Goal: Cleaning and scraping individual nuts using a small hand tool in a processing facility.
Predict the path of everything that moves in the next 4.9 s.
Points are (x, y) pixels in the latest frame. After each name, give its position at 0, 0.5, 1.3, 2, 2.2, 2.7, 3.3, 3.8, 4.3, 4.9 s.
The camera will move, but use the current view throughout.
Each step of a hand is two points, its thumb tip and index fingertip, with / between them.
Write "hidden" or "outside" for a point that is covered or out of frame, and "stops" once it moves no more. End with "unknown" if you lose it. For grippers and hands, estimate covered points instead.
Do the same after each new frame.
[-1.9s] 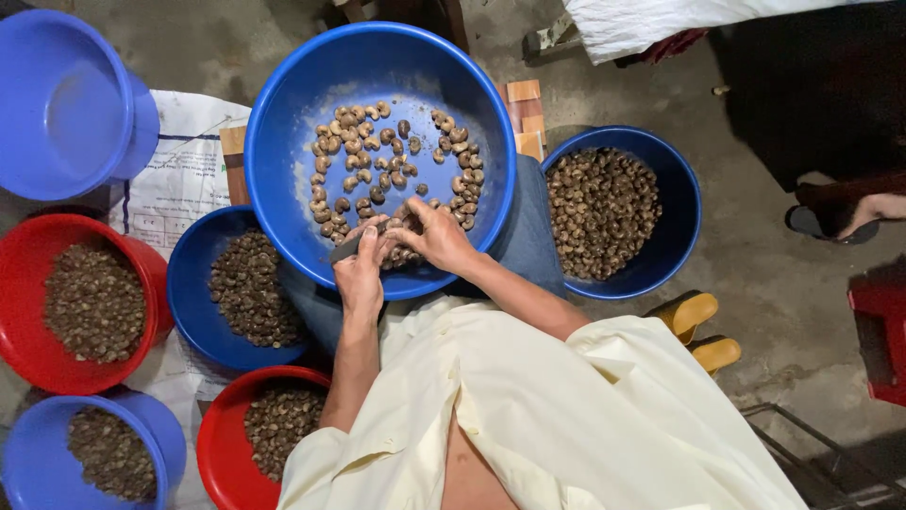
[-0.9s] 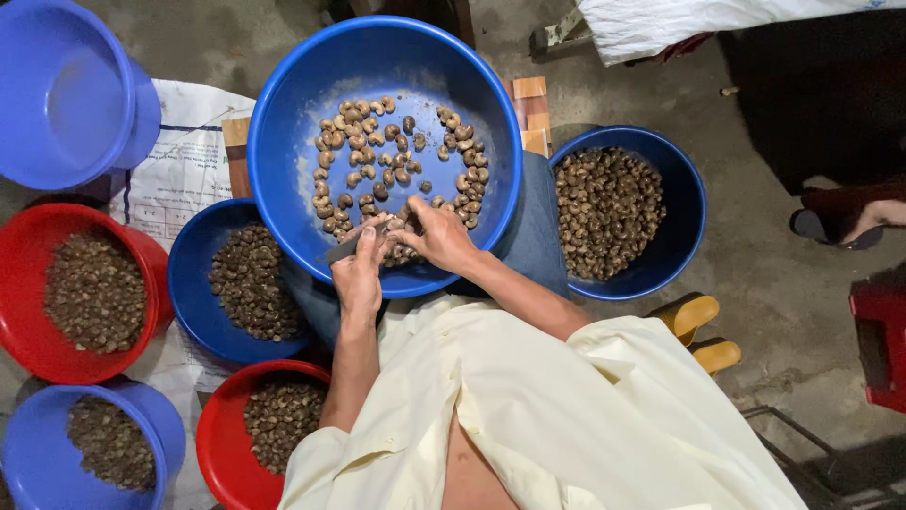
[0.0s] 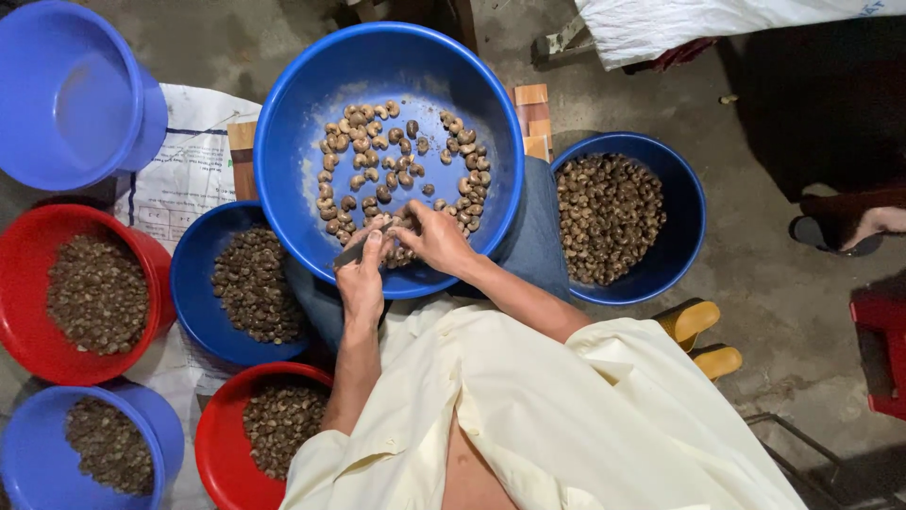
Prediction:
cashew nut: (388, 227) (387, 224) (390, 222) (461, 167) (556, 147) hidden hidden hidden hidden hidden
right hand: (395, 229)/(403, 222) (391, 229)/(403, 226) (386, 220)/(388, 231) (462, 177)/(461, 169) (555, 153)/(554, 151) (527, 184)/(527, 179) (509, 217)/(539, 189) (422, 229)/(416, 218) (416, 244)/(406, 230) (412, 247)/(412, 236)

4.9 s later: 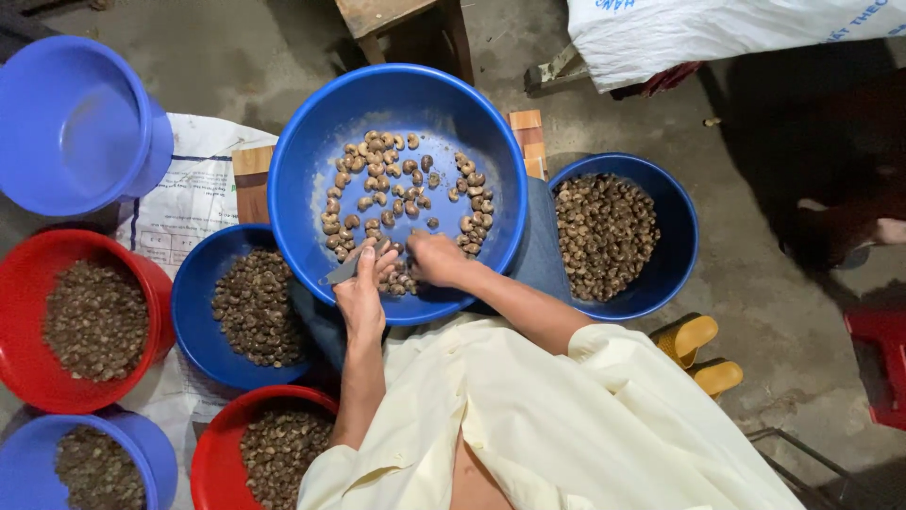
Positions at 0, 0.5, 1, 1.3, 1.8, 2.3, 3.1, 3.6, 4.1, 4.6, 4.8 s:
right hand: (414, 267)/(415, 255) (404, 239)/(401, 225) (401, 243)/(400, 230) (400, 245)/(403, 231) (404, 235)/(402, 233) (404, 237)/(406, 229) (403, 239)/(398, 228) (402, 241)/(396, 228) (397, 246)/(393, 236) (406, 237)/(393, 238) (406, 239)/(393, 236)

